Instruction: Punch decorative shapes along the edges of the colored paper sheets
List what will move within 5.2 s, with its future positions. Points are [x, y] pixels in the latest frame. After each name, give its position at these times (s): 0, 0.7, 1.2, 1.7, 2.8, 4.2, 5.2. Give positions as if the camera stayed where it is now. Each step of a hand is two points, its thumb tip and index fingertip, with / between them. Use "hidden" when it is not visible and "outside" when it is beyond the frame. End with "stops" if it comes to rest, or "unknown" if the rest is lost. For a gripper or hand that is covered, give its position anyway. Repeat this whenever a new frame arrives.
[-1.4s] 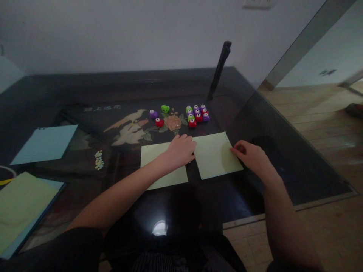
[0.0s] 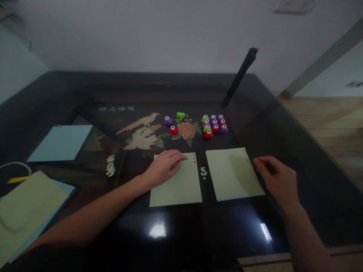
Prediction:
red craft punch: [174, 131] [174, 131] [174, 131] [174, 131] [174, 131] [184, 129] [208, 169]
light green paper sheet: [176, 179] [176, 179] [176, 179] [175, 180] [169, 162] [159, 174] [178, 191]
left hand: [179, 161]/[187, 160] [160, 165]/[161, 148] [160, 170]/[162, 152] [157, 165]/[157, 160] [152, 153]/[151, 156] [148, 164]/[145, 166] [164, 175]/[161, 181]
right hand: [255, 161]/[255, 162] [197, 165]/[194, 151] [192, 167]/[193, 154] [192, 156]/[192, 154] [191, 158]/[192, 152] [180, 132]/[182, 130] [209, 168]/[202, 161]

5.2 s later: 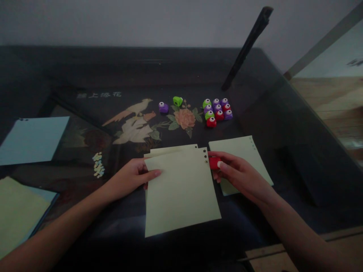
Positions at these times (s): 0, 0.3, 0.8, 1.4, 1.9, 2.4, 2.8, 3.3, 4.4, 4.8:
red craft punch: [215, 163] [216, 162] [216, 163] [216, 164] [212, 169] [211, 170] [211, 170] [210, 170] [212, 168] [215, 165]
light green paper sheet: [180, 190] [181, 191] [180, 190] [180, 191] [181, 191] [181, 191] [182, 190] [182, 191] [182, 187] [184, 182]
left hand: [164, 174]/[161, 179] [163, 174]/[161, 180] [163, 174]/[160, 180] [163, 175]/[160, 181] [165, 175]/[160, 182] [166, 175]/[159, 182] [166, 175]/[164, 178] [167, 175]/[164, 178] [167, 175]/[165, 176] [168, 180]/[161, 189]
right hand: [216, 163]/[206, 155] [217, 164]/[210, 158] [215, 168]/[210, 158] [213, 171]/[209, 160] [209, 177]/[206, 162] [207, 177]/[206, 168] [206, 176]/[205, 169] [205, 176]/[204, 171] [207, 174]/[206, 165] [211, 171]/[210, 163]

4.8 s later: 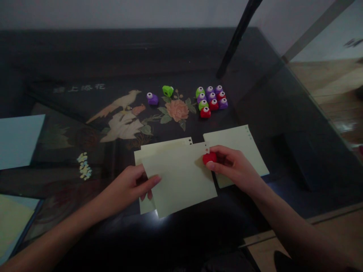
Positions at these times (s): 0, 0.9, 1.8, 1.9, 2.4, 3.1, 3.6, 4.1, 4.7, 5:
red craft punch: [209, 159] [207, 158] [210, 160] [210, 161] [211, 162] [217, 161] [212, 160] [208, 160] [211, 156] [220, 148]
light green paper sheet: [179, 178] [180, 177] [182, 178] [182, 179] [183, 179] [184, 176] [179, 178] [177, 179] [168, 172] [164, 172]
left hand: [161, 178]/[154, 187] [161, 179]/[153, 192] [218, 171]/[204, 151] [216, 172]/[202, 155] [214, 171]/[204, 156] [190, 153]/[189, 124] [160, 177]/[157, 183] [157, 177]/[154, 185] [148, 170]/[140, 183] [145, 169]/[140, 177]
right hand: [205, 166]/[204, 157] [204, 164]/[203, 154] [207, 166]/[202, 155] [207, 167]/[201, 155] [208, 167]/[202, 155] [210, 166]/[208, 158] [208, 163]/[205, 156] [204, 165]/[203, 158] [209, 162]/[206, 154] [220, 149]/[214, 145]

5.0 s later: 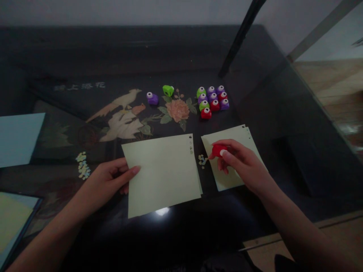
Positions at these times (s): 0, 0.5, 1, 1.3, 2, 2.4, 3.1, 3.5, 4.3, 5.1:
red craft punch: [219, 151] [217, 149] [228, 124] [219, 112] stops
light green paper sheet: [162, 173] [168, 173] [170, 182] [170, 185] [172, 184] [172, 182] [166, 176] [173, 179] [245, 156] [238, 158]
left hand: [143, 170]/[138, 178] [146, 168]/[146, 173] [149, 173]/[151, 175] [149, 175]/[152, 175] [153, 176]/[155, 175] [152, 173]/[154, 174] [144, 172]/[149, 168] [146, 174]/[151, 172] [219, 208]/[231, 199] [230, 189]/[233, 183]
right hand: [219, 152]/[213, 147] [217, 151]/[210, 143] [226, 126]/[226, 121] [219, 114]/[219, 111] [218, 119]/[220, 120] [219, 120]/[215, 117] [204, 149]/[199, 146] [199, 158]/[203, 155] [260, 144]/[258, 138] [241, 130]/[234, 124]

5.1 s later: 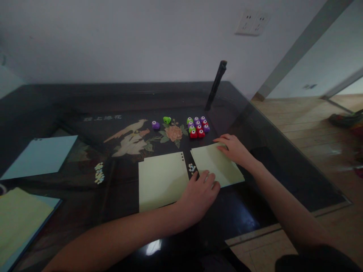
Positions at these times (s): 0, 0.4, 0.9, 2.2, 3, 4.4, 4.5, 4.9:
light green paper sheet: [164, 181] [164, 181] [164, 181] [164, 181] [166, 181] [154, 166] [155, 165] [148, 165]
left hand: [213, 189]/[216, 185] [218, 189]/[218, 186] [217, 190]/[217, 187] [211, 187]/[219, 180] [146, 172]/[142, 162] [142, 159]/[144, 165] [141, 158]/[144, 163] [137, 162]/[138, 164]
right hand: [220, 146]/[215, 142] [221, 147]/[218, 144] [220, 147]/[217, 145] [221, 145]/[219, 143] [178, 162]/[179, 154] [178, 139]/[177, 147] [181, 135]/[177, 143] [168, 128]/[166, 129]

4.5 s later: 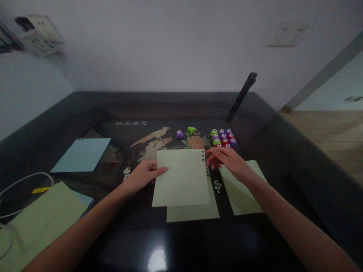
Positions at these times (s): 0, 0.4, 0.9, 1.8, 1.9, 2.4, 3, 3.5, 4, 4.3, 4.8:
purple craft punch: [180, 134] [180, 134] [180, 134] [231, 179] [230, 177] [229, 180] [229, 182] [226, 184] stops
light green paper sheet: [181, 177] [176, 177] [165, 175] [200, 202] [198, 201] [196, 204] [196, 203] [197, 204] [195, 203] [196, 203] [198, 205]
left hand: [169, 168]/[169, 173] [165, 173]/[164, 174] [155, 170]/[154, 170] [187, 192]/[183, 196] [186, 190]/[182, 195] [183, 189]/[178, 196] [185, 190]/[179, 196] [185, 191]/[180, 196] [183, 191]/[180, 195] [185, 194]/[182, 197] [186, 195]/[177, 203]
right hand: [210, 149]/[205, 156] [194, 139]/[191, 139] [177, 138]/[180, 135] [227, 186]/[221, 174] [232, 177]/[223, 171] [229, 182]/[223, 177] [227, 185]/[223, 179] [224, 189]/[222, 181] stops

